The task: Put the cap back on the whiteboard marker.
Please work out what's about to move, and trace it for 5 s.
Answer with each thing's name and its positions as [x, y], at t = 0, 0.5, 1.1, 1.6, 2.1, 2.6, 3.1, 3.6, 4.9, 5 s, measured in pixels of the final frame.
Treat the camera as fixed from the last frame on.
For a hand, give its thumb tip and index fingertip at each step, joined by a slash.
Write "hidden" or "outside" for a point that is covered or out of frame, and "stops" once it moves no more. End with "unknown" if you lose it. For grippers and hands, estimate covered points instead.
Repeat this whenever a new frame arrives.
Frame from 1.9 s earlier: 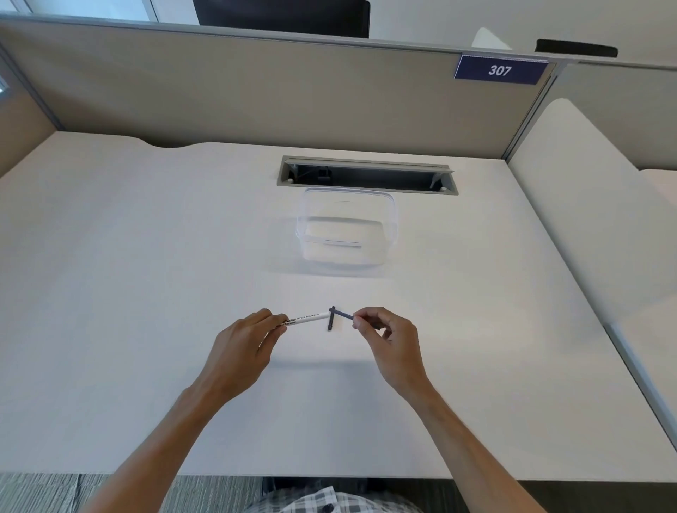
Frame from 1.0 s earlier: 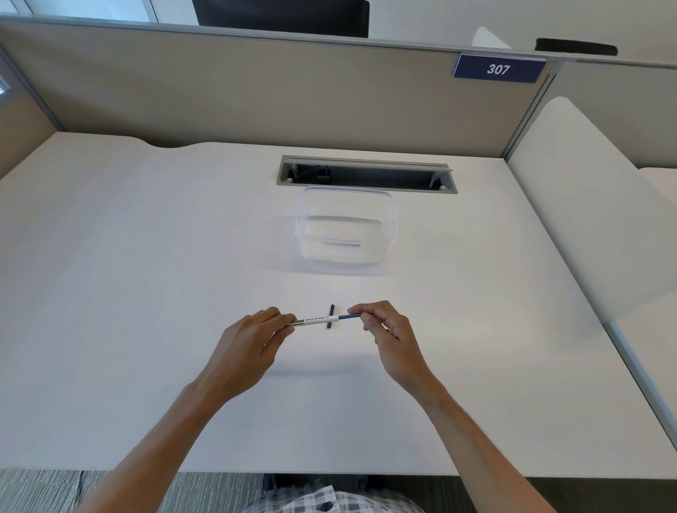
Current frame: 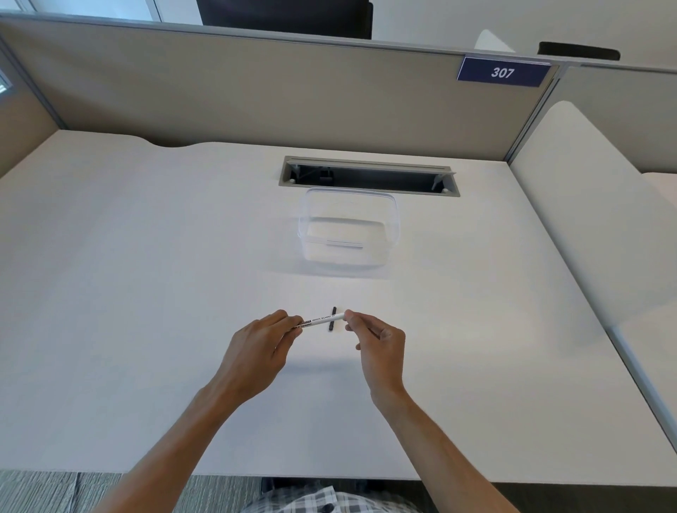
white whiteboard marker: [311, 323] [296, 318] [293, 312] [294, 305] [296, 303] [298, 303] [300, 300] [303, 305] [310, 306] [309, 305]
slim black marker end cap: [332, 319] [332, 319] [332, 313] [339, 299] [337, 299] [341, 297] [342, 297] [343, 302] stops
left hand: [295, 328]/[300, 327] [280, 325]/[286, 324] [278, 316]/[285, 316] [278, 311]/[284, 310] [281, 306]/[287, 307] [283, 306]/[289, 306] [285, 305]/[291, 305] [288, 308]/[295, 308] [293, 304]/[299, 308] [293, 304]/[299, 307]
right hand: [352, 316]/[344, 318] [352, 314]/[345, 311] [335, 319]/[337, 324] [350, 308]/[346, 308] [350, 305]/[346, 303] [354, 303]/[351, 302] [355, 303]/[352, 301] [352, 305]/[346, 301] [352, 292]/[346, 318] [353, 294]/[348, 312]

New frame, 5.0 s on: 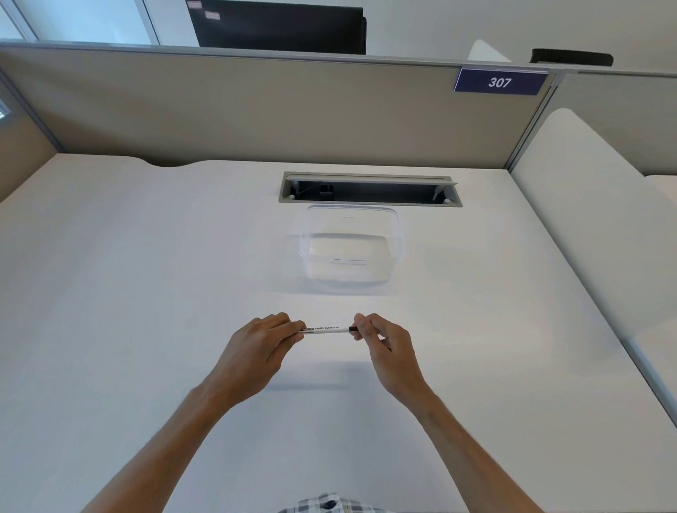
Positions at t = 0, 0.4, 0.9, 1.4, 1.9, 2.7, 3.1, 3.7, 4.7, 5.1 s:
white whiteboard marker: [314, 330] [314, 329] [316, 330] [315, 330] [317, 332] [318, 327] [318, 325] [317, 324] [321, 323] [311, 316]
slim black marker end cap: [353, 329] [353, 328] [357, 329] [353, 331] [356, 332] [357, 327] [358, 325] [355, 324] [350, 318] [348, 316]
left hand: [297, 330]/[303, 332] [297, 329]/[303, 330] [300, 329]/[307, 329] [298, 328]/[305, 328] [299, 332]/[307, 331] [301, 328]/[308, 326] [301, 327]/[308, 325] [299, 325]/[305, 324] [297, 323]/[306, 320] [288, 319]/[298, 318]
right hand: [360, 317]/[354, 336] [359, 327]/[357, 334] [360, 316]/[357, 343] [360, 324]/[355, 342] [359, 319]/[355, 349] [362, 321]/[356, 350] [364, 318]/[359, 324] [362, 324]/[354, 333] [359, 317]/[369, 345] [355, 320]/[352, 319]

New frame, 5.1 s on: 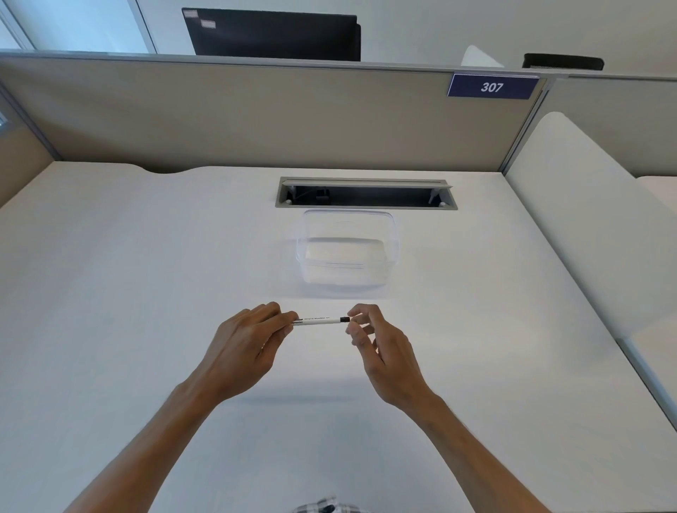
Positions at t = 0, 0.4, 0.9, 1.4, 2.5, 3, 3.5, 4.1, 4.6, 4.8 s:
right hand: [352, 324]/[348, 322] [351, 323]/[349, 332] [344, 320]/[349, 344] [344, 326]/[342, 328] [344, 324]/[342, 326] [351, 319]/[353, 336] [353, 309]/[362, 342] [350, 313]/[355, 337] [352, 311]/[363, 339] [352, 313]/[361, 343]

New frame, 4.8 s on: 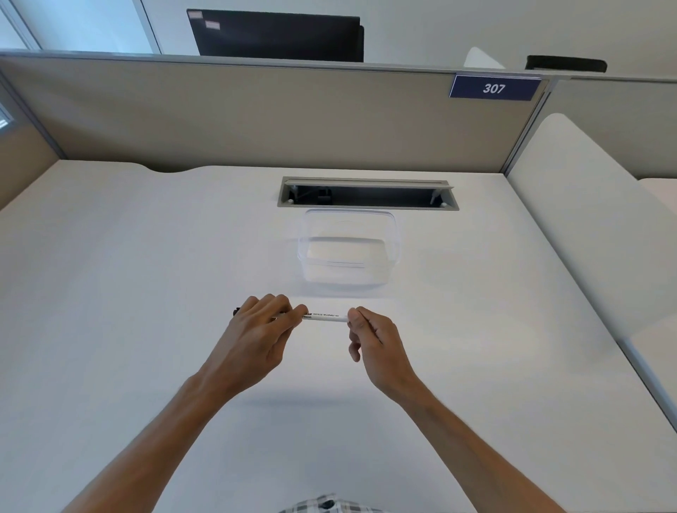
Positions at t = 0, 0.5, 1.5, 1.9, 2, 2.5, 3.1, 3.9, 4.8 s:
white whiteboard marker: [317, 316] [320, 312] [350, 322] hidden hidden hidden hidden hidden [369, 326]
left hand: [291, 318]/[301, 313] [303, 320]/[316, 316] [331, 349]/[345, 351] [298, 341]/[289, 319] [298, 345]/[284, 316] stops
right hand: [353, 311]/[361, 340] [341, 302]/[338, 308] [377, 267]/[368, 302] [366, 285]/[373, 312] [361, 288]/[369, 311] [358, 301]/[365, 325] [355, 301]/[359, 326] [351, 304]/[356, 326] [382, 313]/[376, 327]

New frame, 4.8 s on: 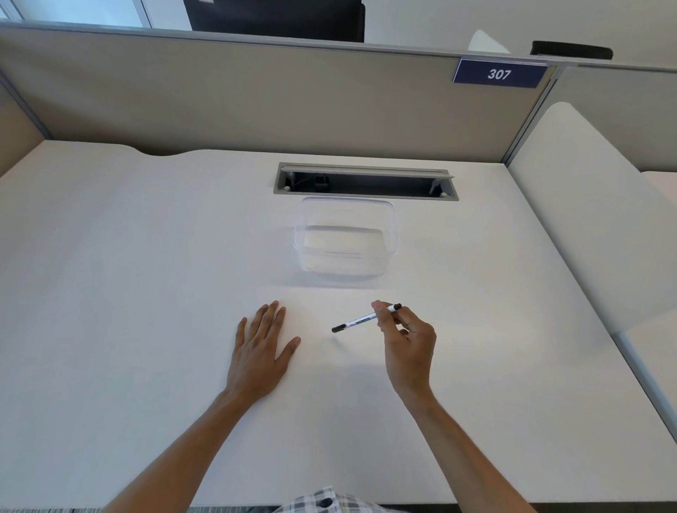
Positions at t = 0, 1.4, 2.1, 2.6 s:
white whiteboard marker: [366, 318] [338, 345] stops
right hand: [380, 305]/[374, 319] [331, 348]/[345, 358] [336, 336]/[346, 347] [331, 333]/[349, 350]

